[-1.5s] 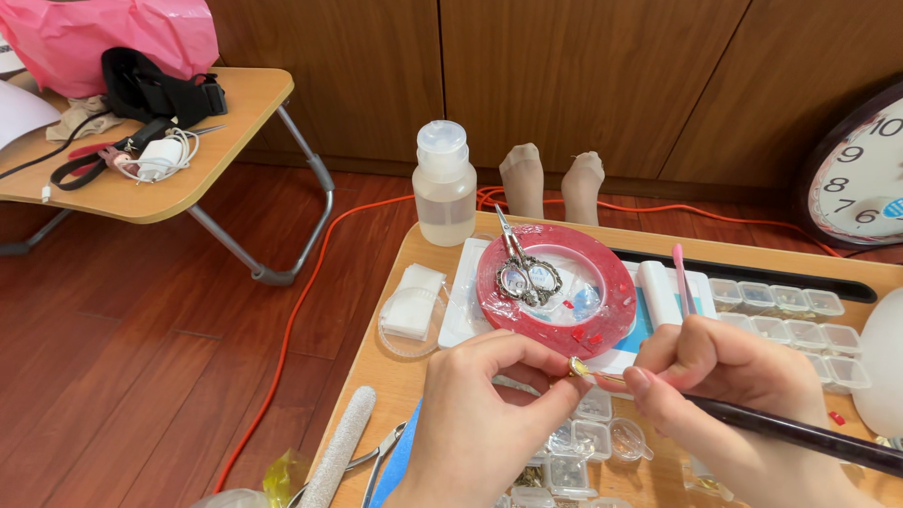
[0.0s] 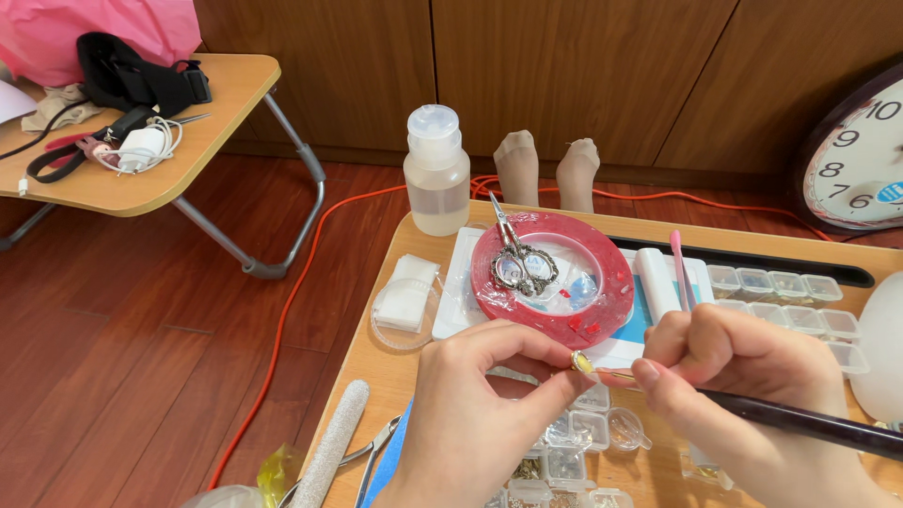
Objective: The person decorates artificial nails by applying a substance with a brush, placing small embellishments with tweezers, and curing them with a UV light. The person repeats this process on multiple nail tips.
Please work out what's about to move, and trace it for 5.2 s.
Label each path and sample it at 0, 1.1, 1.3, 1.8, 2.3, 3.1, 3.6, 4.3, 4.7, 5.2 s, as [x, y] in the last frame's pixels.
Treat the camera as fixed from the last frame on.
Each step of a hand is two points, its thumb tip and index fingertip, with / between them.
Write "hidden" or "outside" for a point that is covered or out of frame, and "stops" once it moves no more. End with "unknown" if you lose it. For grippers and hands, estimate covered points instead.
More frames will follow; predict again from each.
yellow nail tip on gold stand: [583, 364] [584, 365] [585, 366] [587, 369] [588, 372] [575, 350] [550, 323] [525, 301] [553, 323] [551, 326]
black-handled nail art brush: [773, 415] [770, 411] [770, 413] [776, 405] [826, 375] [552, 300] [510, 286] [484, 272] [508, 271] [511, 272]
pink tweezers: [684, 285] [684, 285] [684, 285] [684, 285] [684, 285] [684, 285] [713, 319] [756, 229] [747, 332] [735, 485]
left hand: [581, 378]/[575, 371] [571, 371]/[576, 359] [576, 369]/[579, 362] [574, 371]/[584, 358] [577, 373]/[583, 361] [591, 362]/[578, 351] [559, 332]/[544, 329] [537, 315]/[522, 310] [561, 333]/[546, 327] [555, 334]/[541, 327]
right hand: [641, 369]/[709, 406] [637, 371]/[717, 406] [637, 372]/[713, 405] [645, 363]/[723, 403] [680, 317]/[733, 354] [681, 225]/[684, 244] [701, 293]/[724, 319] [736, 245]/[762, 240] [780, 268]/[750, 269] outside/[624, 483]

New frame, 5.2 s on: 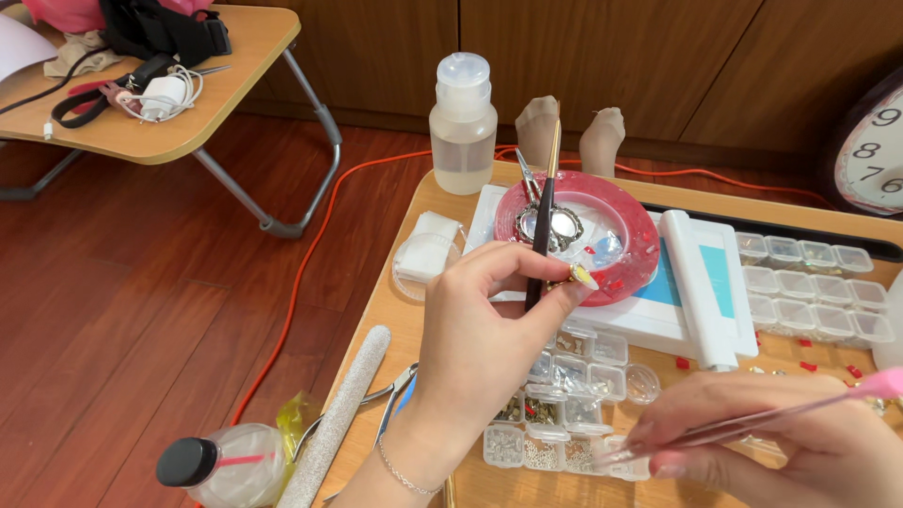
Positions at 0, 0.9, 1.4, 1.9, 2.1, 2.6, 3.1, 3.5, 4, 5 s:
yellow nail tip on gold stand: [581, 277] [581, 275] [581, 274] [579, 275] [579, 274] [587, 296] [600, 328] [605, 330] [608, 335] [574, 416]
black-handled nail art brush: [543, 223] [541, 220] [540, 220] [540, 221] [540, 221] [559, 243] [585, 266] [587, 270] [599, 277] [541, 346]
pink tweezers: [769, 418] [731, 453] [733, 449] [735, 441] [741, 438] [769, 370] [787, 370] [746, 470] [752, 441] [793, 467]
left hand: [585, 284]/[571, 278] [584, 282]/[569, 279] [584, 284]/[569, 279] [582, 284]/[567, 278] [583, 284]/[568, 279] [579, 307]/[582, 295] [595, 336]/[596, 326] [598, 341]/[593, 333] [591, 344]/[595, 341] [568, 429]/[564, 421]
right hand: [660, 462]/[644, 429] [636, 478]/[621, 446] [638, 475]/[625, 449] [648, 466]/[633, 441] [648, 467]/[635, 438] [737, 390]/[717, 378] [766, 375]/[738, 374] [683, 507]/[645, 456] [652, 454]/[635, 434] [682, 461]/[669, 449]

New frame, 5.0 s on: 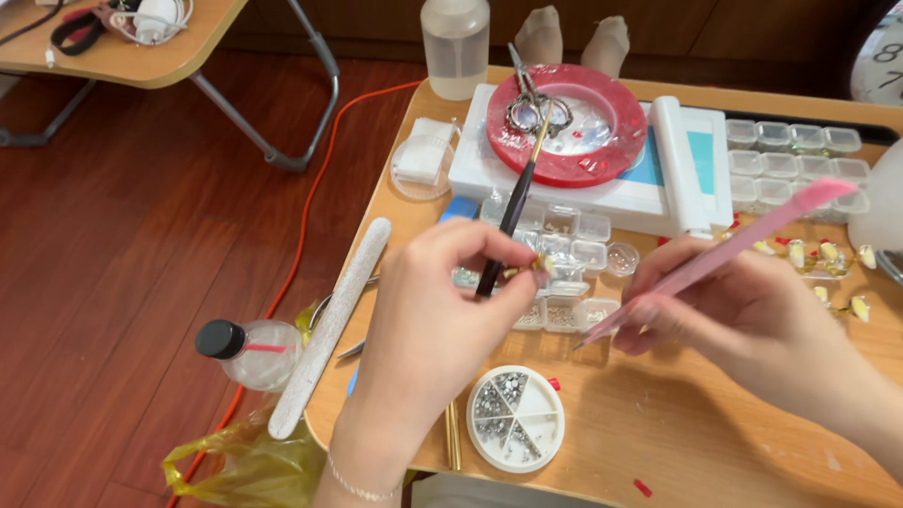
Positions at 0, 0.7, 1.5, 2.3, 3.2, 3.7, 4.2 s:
yellow nail tip on gold stand: [543, 265] [539, 284] [538, 286] [537, 289] [531, 322] [542, 314] [544, 311]
black-handled nail art brush: [515, 206] [517, 226] [512, 235] [514, 235] [509, 274] [514, 267] [534, 267]
pink tweezers: [713, 258] [722, 301] [702, 294] [708, 293] [725, 275] [713, 284] [701, 281]
left hand: [538, 276]/[535, 271] [526, 293]/[530, 292] [525, 298]/[528, 295] [527, 303]/[528, 301] [522, 337]/[516, 334] [557, 328]/[526, 331] [583, 327]/[531, 328]
right hand: [641, 309]/[632, 303] [609, 319]/[607, 309] [606, 316]/[604, 309] [612, 322]/[607, 307] [644, 307]/[643, 290] [657, 312]/[655, 291] [655, 306]/[659, 289]

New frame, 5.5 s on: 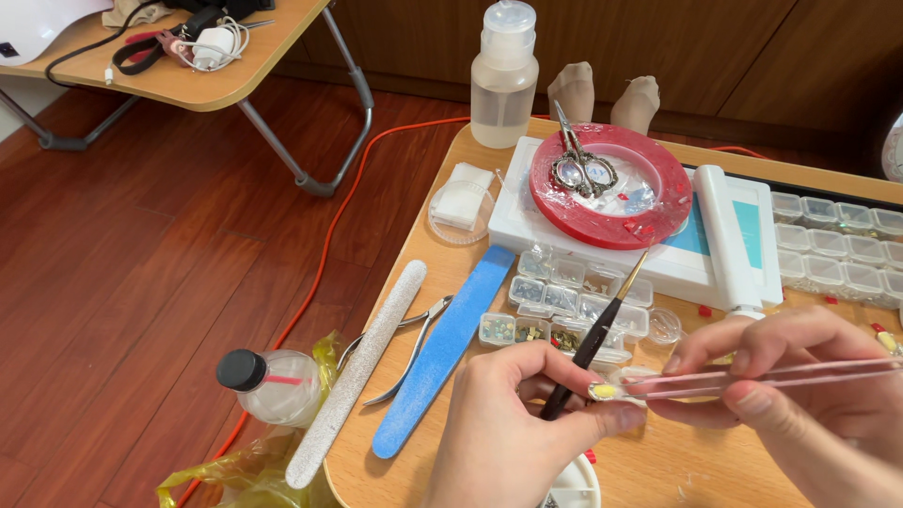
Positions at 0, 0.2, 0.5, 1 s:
right hand: [745, 385]/[743, 383] [733, 403]/[734, 390] [726, 400]/[731, 394] [725, 402]/[728, 393]

